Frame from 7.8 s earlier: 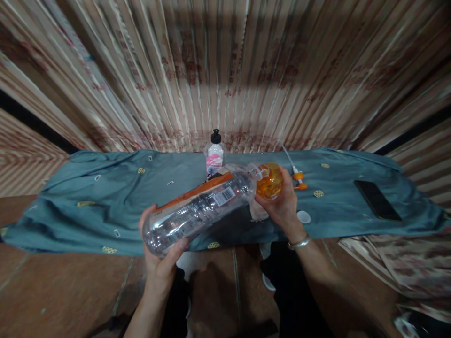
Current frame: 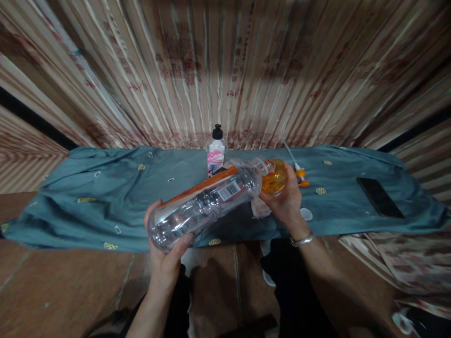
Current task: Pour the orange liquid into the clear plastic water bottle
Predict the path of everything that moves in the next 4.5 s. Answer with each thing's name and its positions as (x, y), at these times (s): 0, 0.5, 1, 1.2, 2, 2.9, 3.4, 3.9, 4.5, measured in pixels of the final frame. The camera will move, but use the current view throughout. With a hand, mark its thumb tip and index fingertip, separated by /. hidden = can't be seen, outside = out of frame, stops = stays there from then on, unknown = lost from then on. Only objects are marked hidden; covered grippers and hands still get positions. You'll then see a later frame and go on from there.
left hand: (186, 231)/(158, 203) (186, 231)/(158, 204) (186, 231)/(159, 203) (186, 230)/(161, 203) (186, 230)/(162, 203) (194, 232)/(162, 199) (189, 233)/(169, 203) unknown

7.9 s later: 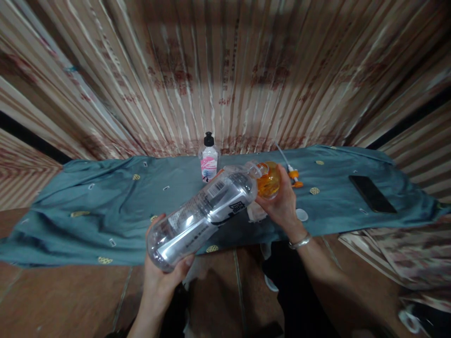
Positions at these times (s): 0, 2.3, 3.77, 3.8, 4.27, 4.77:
left hand: (191, 247)/(163, 218) (187, 246)/(166, 220) (185, 246)/(167, 221) (184, 246)/(167, 221) (181, 244)/(167, 223) unknown

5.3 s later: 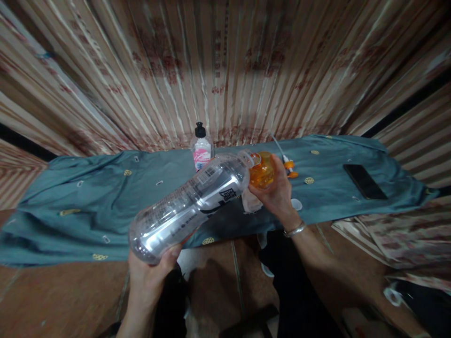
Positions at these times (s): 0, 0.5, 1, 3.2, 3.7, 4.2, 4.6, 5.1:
left hand: (173, 238)/(156, 218) (171, 237)/(158, 217) (171, 238)/(156, 217) (171, 237)/(159, 218) (178, 237)/(162, 216) (183, 236)/(162, 212) stops

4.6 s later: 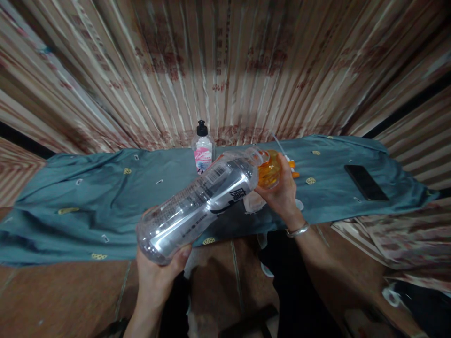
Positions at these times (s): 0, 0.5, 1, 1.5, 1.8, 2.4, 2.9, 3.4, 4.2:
left hand: (185, 239)/(165, 214) (184, 239)/(158, 214) (190, 235)/(156, 209) (189, 235)/(162, 209) stops

